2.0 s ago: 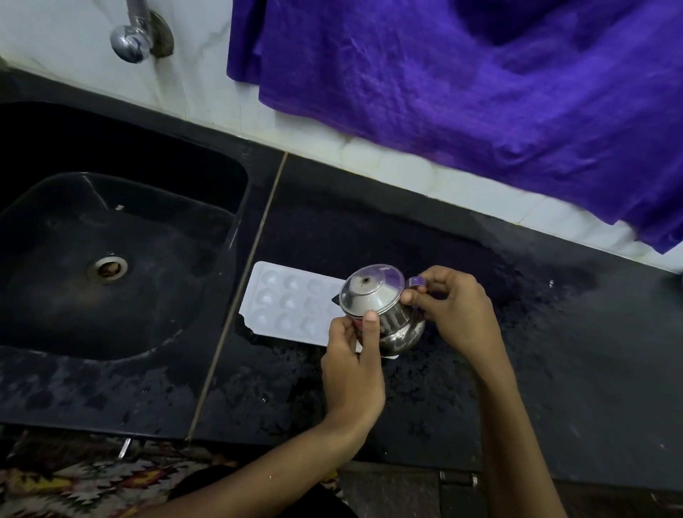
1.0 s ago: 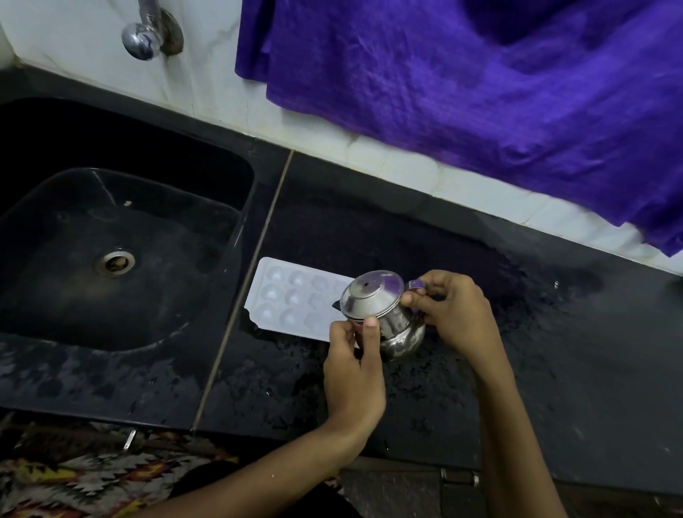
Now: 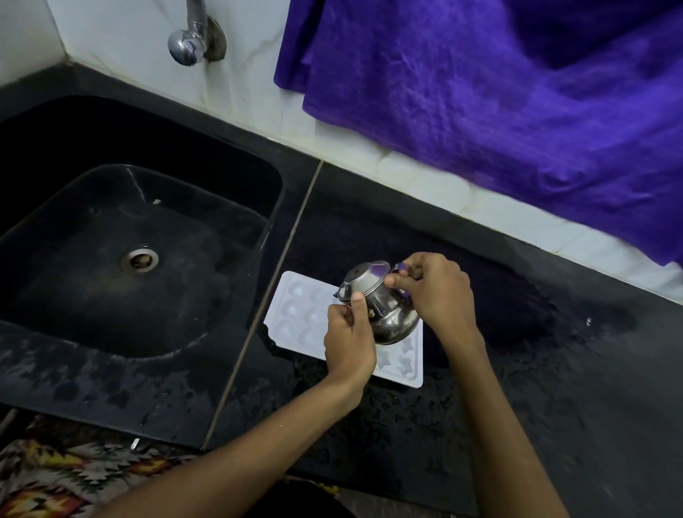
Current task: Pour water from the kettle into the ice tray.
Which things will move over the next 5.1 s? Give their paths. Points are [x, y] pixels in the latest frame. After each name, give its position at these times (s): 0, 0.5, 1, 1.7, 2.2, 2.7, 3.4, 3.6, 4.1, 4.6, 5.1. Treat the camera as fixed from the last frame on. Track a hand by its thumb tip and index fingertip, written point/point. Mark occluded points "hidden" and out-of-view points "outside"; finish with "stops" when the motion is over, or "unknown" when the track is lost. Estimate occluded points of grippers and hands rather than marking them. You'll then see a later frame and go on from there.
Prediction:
small steel kettle: [380, 302] [386, 300] [377, 314] [382, 324] [375, 342] [375, 340] [352, 290] [352, 289] [353, 288] [352, 305] [352, 306]
left hand: [355, 289]/[363, 310] [370, 295]/[372, 314] [357, 306]/[364, 328] [367, 328]/[367, 346] [351, 339]/[358, 360] [357, 339]/[360, 352] [324, 281]/[337, 300] [324, 279]/[337, 299] [332, 281]/[340, 296] [329, 304]/[339, 318] [329, 305]/[338, 317]
right hand: [380, 274]/[395, 276] [395, 279]/[408, 280] [381, 286]/[394, 288] [395, 306]/[408, 310] [378, 312]/[394, 317] [383, 314]/[396, 317] [352, 262]/[368, 260] [352, 261]/[367, 258] [363, 267]/[372, 266] [355, 284]/[366, 279] [353, 284]/[366, 279]

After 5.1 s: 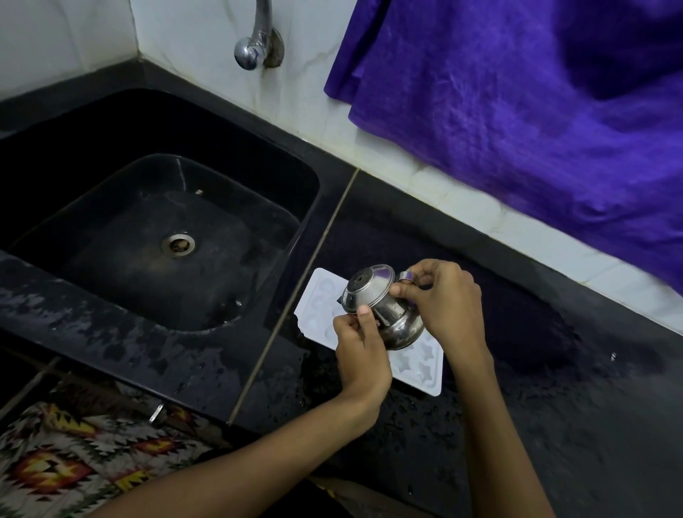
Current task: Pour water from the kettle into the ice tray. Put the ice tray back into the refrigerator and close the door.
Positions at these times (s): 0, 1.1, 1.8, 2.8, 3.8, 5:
small steel kettle: [383, 305] [374, 327] [378, 326] [387, 230] [388, 237] [388, 237]
white ice tray: [330, 314] [330, 314] [330, 314] [330, 314] [330, 314] [390, 325]
left hand: [362, 302]/[368, 315] [350, 323]/[358, 342] [363, 323]/[362, 338] [379, 225]/[365, 214] [284, 269]/[288, 262] [294, 303]/[303, 285]
right hand: [387, 284]/[399, 280] [378, 303]/[389, 296] [392, 305]/[401, 302] [409, 237]/[414, 234] [450, 343]/[449, 335] [437, 357]/[436, 339]

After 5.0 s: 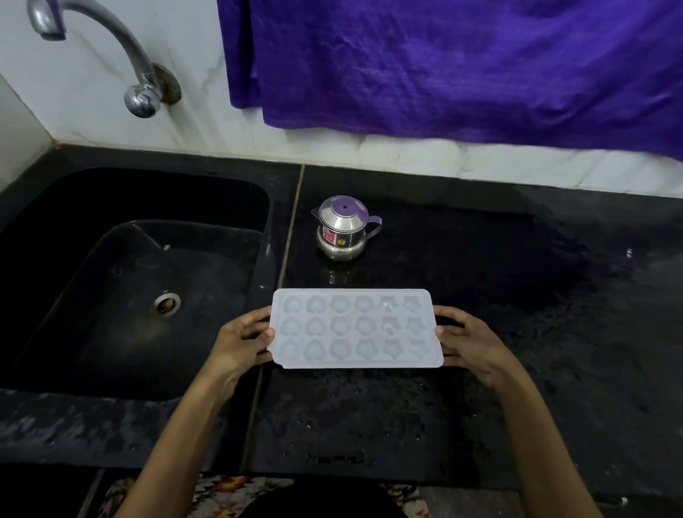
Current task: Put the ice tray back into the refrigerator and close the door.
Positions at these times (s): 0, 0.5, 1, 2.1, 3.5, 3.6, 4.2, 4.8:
white ice tray: [355, 328] [304, 361] [209, 513] hidden hidden hidden hidden hidden
left hand: [270, 331]/[276, 309] [203, 399]/[203, 370] outside unknown
right hand: [432, 329]/[425, 312] [382, 326]/[372, 307] [279, 397]/[256, 385] unknown

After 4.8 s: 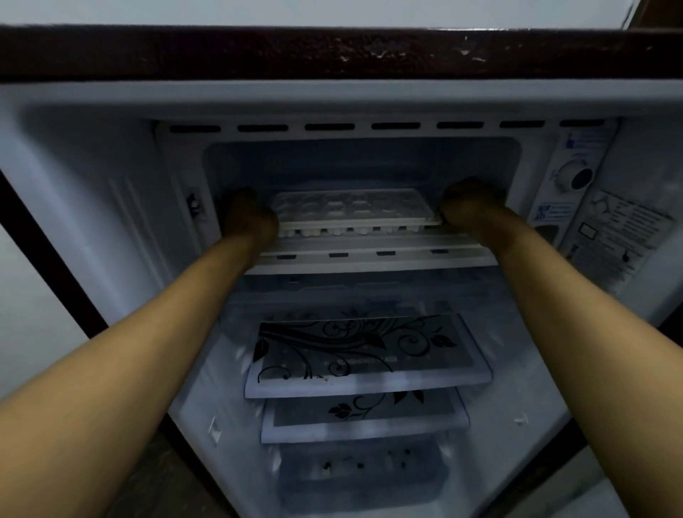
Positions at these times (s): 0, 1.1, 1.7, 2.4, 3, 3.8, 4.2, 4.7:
maroon refrigerator door: [582, 491] [582, 491] [582, 491] [582, 491] [505, 452] [414, 397] [417, 358] [434, 326]

